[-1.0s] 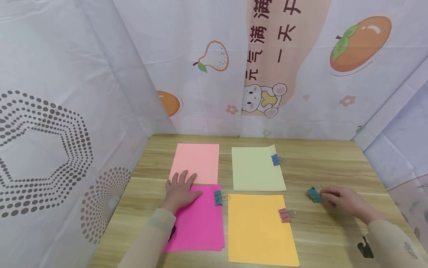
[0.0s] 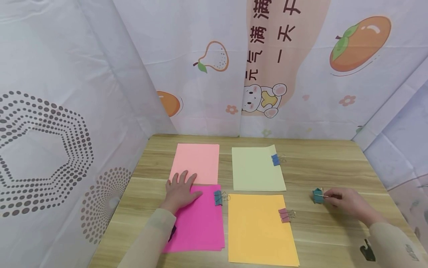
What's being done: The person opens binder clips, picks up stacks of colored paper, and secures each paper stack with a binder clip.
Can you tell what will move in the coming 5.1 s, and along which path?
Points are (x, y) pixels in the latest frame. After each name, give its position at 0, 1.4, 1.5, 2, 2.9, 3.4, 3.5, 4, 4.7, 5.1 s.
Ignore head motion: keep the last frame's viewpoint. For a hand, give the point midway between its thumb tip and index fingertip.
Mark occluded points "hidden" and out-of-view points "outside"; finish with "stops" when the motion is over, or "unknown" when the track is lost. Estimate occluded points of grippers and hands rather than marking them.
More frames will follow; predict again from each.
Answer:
teal binder clip: (318, 196) (315, 194) (315, 194) (312, 194) (309, 195) stops
right hand: (327, 201) (322, 203) (321, 202) (317, 203) (313, 205) (314, 204) (315, 204) (319, 205) (323, 199) (321, 199)

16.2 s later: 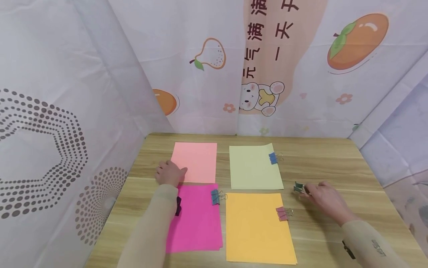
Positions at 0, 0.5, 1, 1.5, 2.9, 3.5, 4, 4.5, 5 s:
light pink paper stack: (194, 162) (194, 163) (195, 163) (194, 164) (196, 165) (198, 165) (199, 162) (196, 152) (201, 148)
left hand: (175, 168) (175, 169) (174, 169) (174, 169) (176, 170) (173, 170) (176, 164) (172, 155) (175, 153)

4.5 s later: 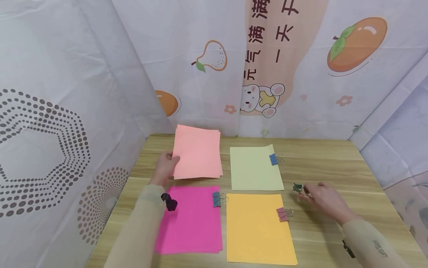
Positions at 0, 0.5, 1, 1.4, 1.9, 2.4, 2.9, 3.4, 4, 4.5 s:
teal binder clip: (298, 188) (297, 187) (292, 185) (288, 183) (283, 181) (279, 181) (278, 181) (278, 183) stops
light pink paper stack: (197, 153) (202, 148) (215, 153) (224, 161) (234, 169) (241, 175) (245, 178) stops
left hand: (173, 155) (177, 153) (190, 159) (199, 164) (208, 170) (214, 174) stops
right hand: (305, 199) (304, 198) (300, 196) (296, 194) (290, 192) (285, 191) stops

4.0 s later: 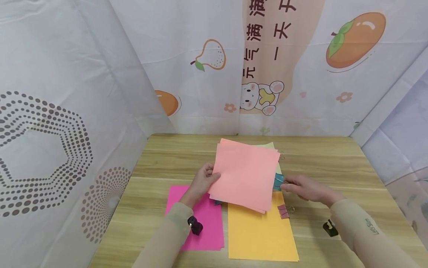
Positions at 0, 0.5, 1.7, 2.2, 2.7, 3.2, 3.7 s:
teal binder clip: (278, 182) (279, 182) (273, 181) (271, 179) (271, 179) (270, 178) hidden
right hand: (285, 191) (286, 191) (281, 190) (279, 188) (278, 188) (275, 186) unknown

